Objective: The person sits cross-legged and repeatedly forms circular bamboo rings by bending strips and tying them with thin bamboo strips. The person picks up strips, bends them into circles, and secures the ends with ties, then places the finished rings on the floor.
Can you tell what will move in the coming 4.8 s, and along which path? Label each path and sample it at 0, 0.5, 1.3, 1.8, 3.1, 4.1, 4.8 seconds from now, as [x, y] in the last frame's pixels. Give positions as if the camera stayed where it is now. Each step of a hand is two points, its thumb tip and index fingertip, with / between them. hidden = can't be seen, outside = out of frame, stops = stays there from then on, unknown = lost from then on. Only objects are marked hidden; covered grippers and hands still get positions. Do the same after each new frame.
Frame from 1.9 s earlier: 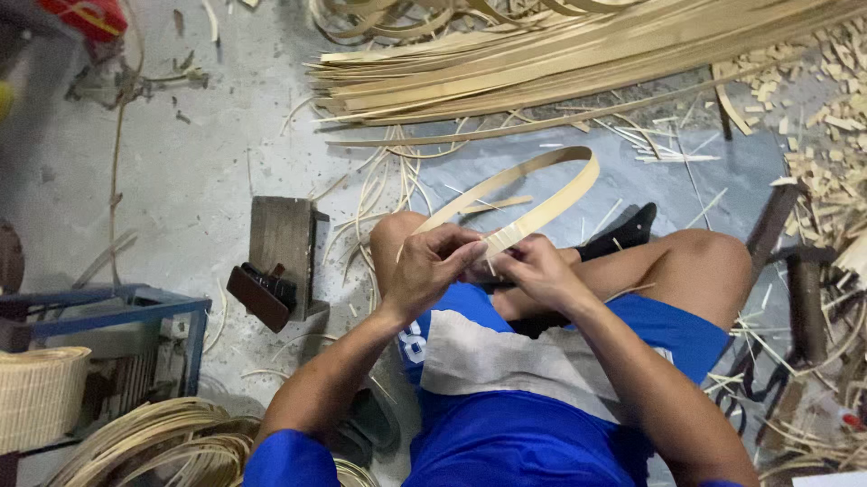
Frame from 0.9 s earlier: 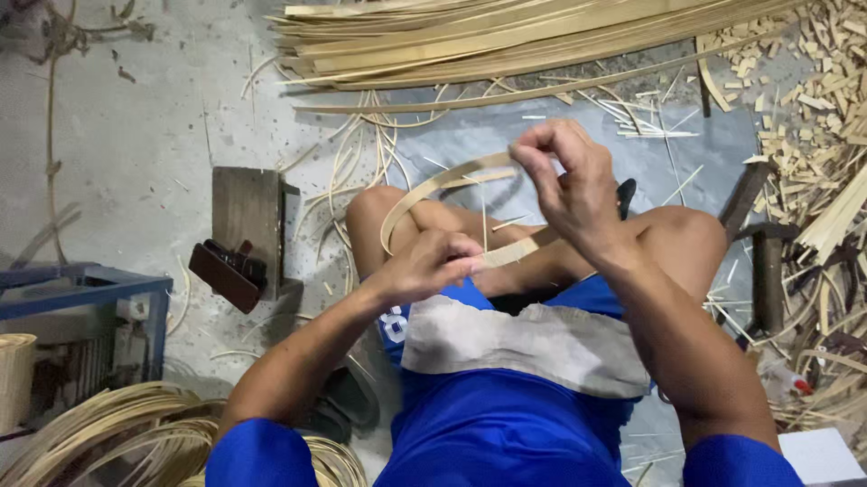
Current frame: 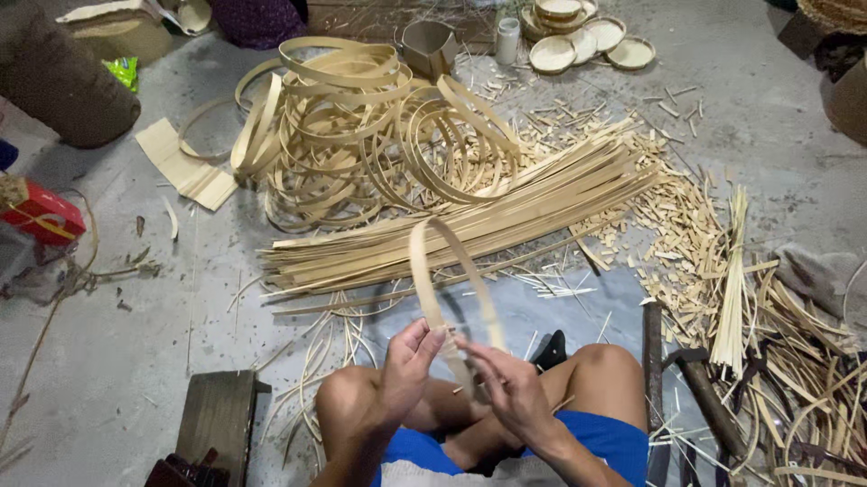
bamboo ring: [457, 304] [464, 352] [414, 364] [488, 318] [470, 350] [435, 233] [421, 245]
flat bamboo strip / ring: [454, 285] [454, 285] [454, 285] [454, 285] [454, 285] [472, 279] [478, 282]
left hand: [444, 332]/[456, 328] [437, 344]/[453, 341] [373, 283]/[375, 274] [400, 311]/[400, 282] [393, 337]/[391, 309] [445, 296]/[435, 277] [424, 315]/[424, 310]
right hand: [477, 361]/[473, 343] [490, 363]/[488, 353] [503, 412]/[495, 358] [560, 302]/[600, 264] [595, 316]/[593, 293] [598, 330]/[590, 321] [600, 325]/[591, 320]

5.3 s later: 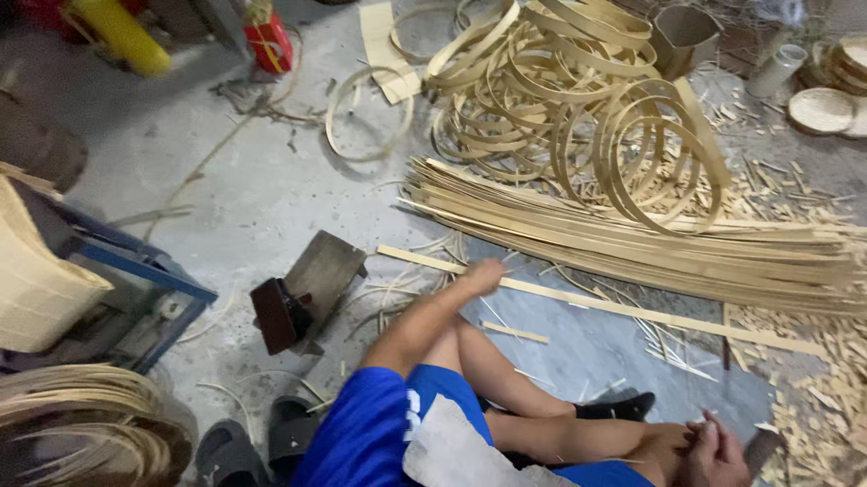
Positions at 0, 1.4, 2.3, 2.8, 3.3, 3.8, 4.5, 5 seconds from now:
flat bamboo strip / ring: [596, 303] [605, 376] [511, 367] [532, 418] [576, 364] [608, 396] [595, 402] [590, 406]
left hand: [498, 275]/[500, 274] [483, 295]/[489, 292] unknown
right hand: [712, 422]/[704, 411] [743, 454]/[728, 444] outside outside [654, 400]/[640, 373] [614, 414]/[602, 384] [613, 416]/[593, 379] [632, 423]/[621, 397]

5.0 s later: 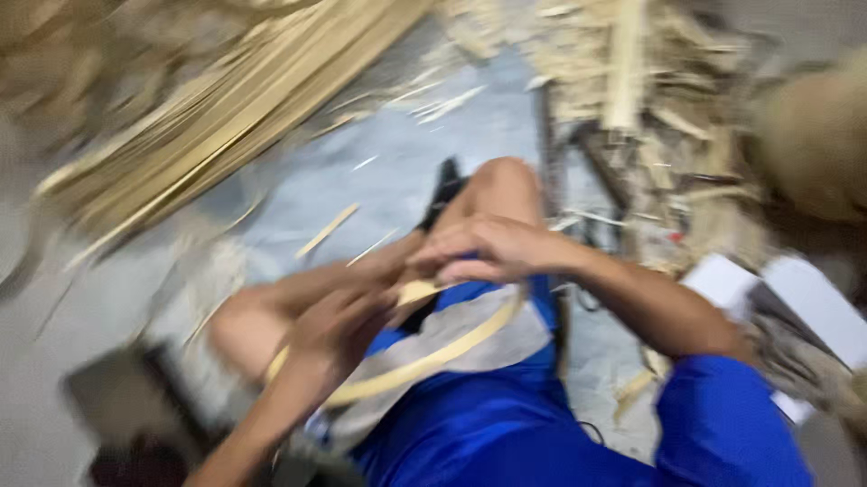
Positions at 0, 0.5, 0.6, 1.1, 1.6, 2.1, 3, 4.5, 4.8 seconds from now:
flat bamboo strip / ring: [400, 338] [430, 313] [428, 311] [430, 312] [434, 317] [419, 312] [418, 297] [421, 302] [393, 315]
thin bamboo tie: hidden hidden hidden [627, 120] [609, 173] [471, 268] [416, 243] [409, 258] [408, 288]
left hand: [392, 315]/[395, 294] [372, 307]/[380, 283] [373, 307]/[380, 284] [375, 304]/[382, 280] [397, 297]/[403, 273] [410, 303]/[419, 274] [413, 303]/[424, 276] [415, 310]/[420, 287] [401, 286]/[410, 279]
right hand: [456, 270]/[432, 255] [637, 100]/[638, 100] [628, 107]/[630, 109] [619, 145]/[620, 149] [605, 185]/[609, 187] [490, 287]/[491, 284] [428, 239]/[431, 241] [382, 256]/[400, 254] [439, 290]/[439, 293]

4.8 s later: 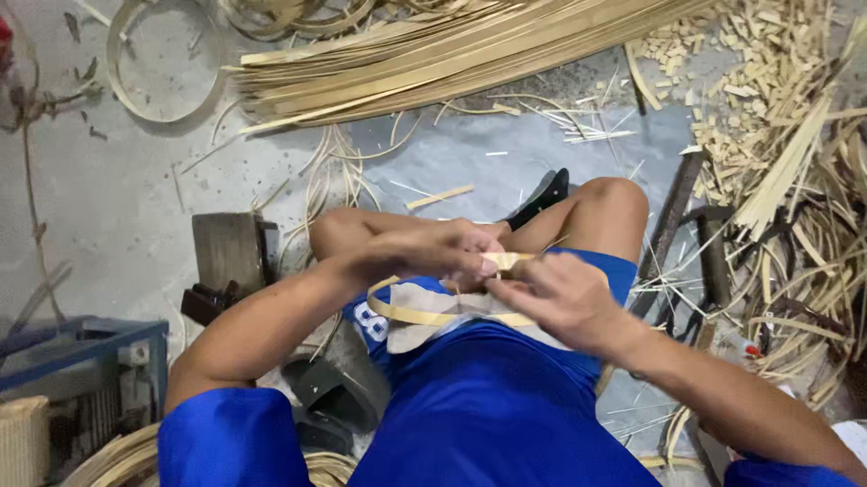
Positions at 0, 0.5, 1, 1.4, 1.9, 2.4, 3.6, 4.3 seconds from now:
flat bamboo strip / ring: [474, 288] [499, 291] [496, 289] [491, 286] [492, 292] [503, 288] [456, 141] [472, 176]
thin bamboo tie: [497, 271] [505, 254] [492, 338] [491, 296] [487, 319] [474, 316] [454, 208] [458, 223]
left hand: [492, 266]/[500, 264] [498, 280]/[509, 255] [493, 281]/[486, 258] [488, 270]/[494, 271] [487, 270]/[493, 274] [483, 286]/[484, 259] [428, 197]/[433, 189] [444, 216]/[449, 212]
right hand: [526, 284]/[523, 286] [501, 235]/[511, 238] [492, 263]/[478, 256] [517, 277]/[513, 285] [509, 306]/[494, 290] [496, 304]/[479, 285] [466, 219]/[468, 231] [456, 213]/[450, 209]

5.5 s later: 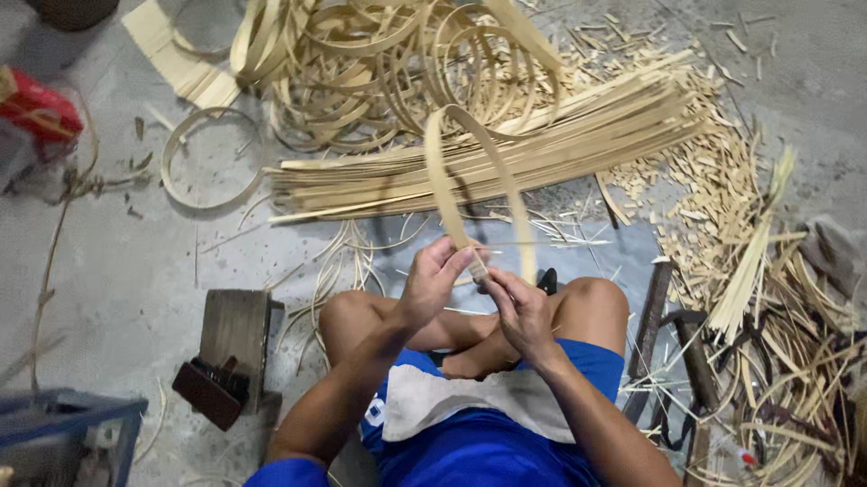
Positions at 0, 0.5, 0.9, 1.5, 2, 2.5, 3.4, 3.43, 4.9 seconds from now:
flat bamboo strip / ring: [481, 196] [494, 249] [492, 278] [488, 226] [509, 277] [489, 221] [196, 118] stops
left hand: [469, 249]/[480, 243] [445, 252]/[459, 249] [427, 226]/[431, 215] [419, 211]/[413, 182] [445, 255]/[444, 220] [394, 242]/[394, 217] [324, 184]/[338, 190] [341, 186]/[355, 192] [381, 280]/[385, 271]
right hand: [495, 275]/[489, 263] [525, 286]/[515, 273] [601, 246]/[594, 218] [594, 259]/[596, 235] [550, 204]/[564, 197] [602, 216]/[605, 183] [648, 300]/[646, 310] [645, 303]/[644, 312] [836, 322]/[817, 296]

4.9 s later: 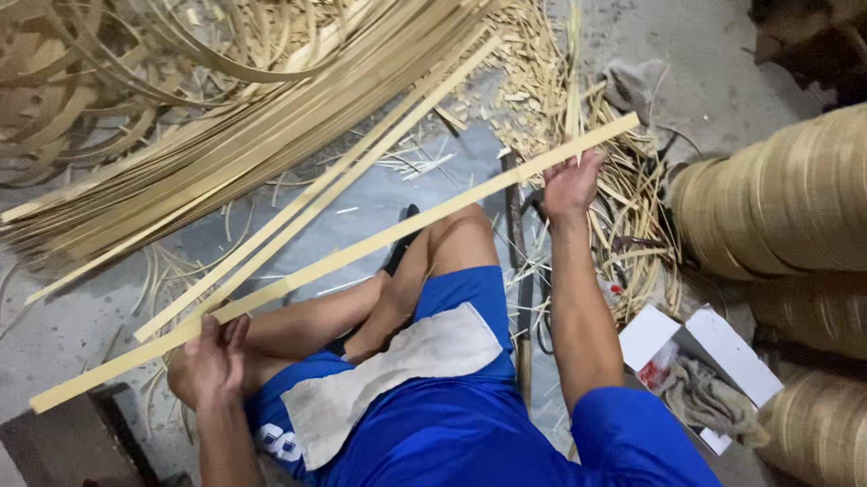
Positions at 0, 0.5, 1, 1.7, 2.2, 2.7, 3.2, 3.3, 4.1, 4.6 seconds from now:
flat bamboo strip / ring: [339, 258] [364, 282] [347, 349] [335, 341] [336, 341] [357, 334] [368, 329] [367, 328] [360, 330] [355, 338]
thin bamboo tie: hidden hidden hidden hidden hidden hidden [521, 184] [518, 184] [516, 177] [439, 374]
left hand: [209, 316]/[210, 303] [36, 439]/[36, 405] outside [333, 326]/[331, 301] [335, 328]/[334, 307] [335, 326]/[341, 305] [329, 319]/[331, 298] [330, 316]/[331, 295] [340, 327]/[343, 298] [344, 342]/[350, 309]

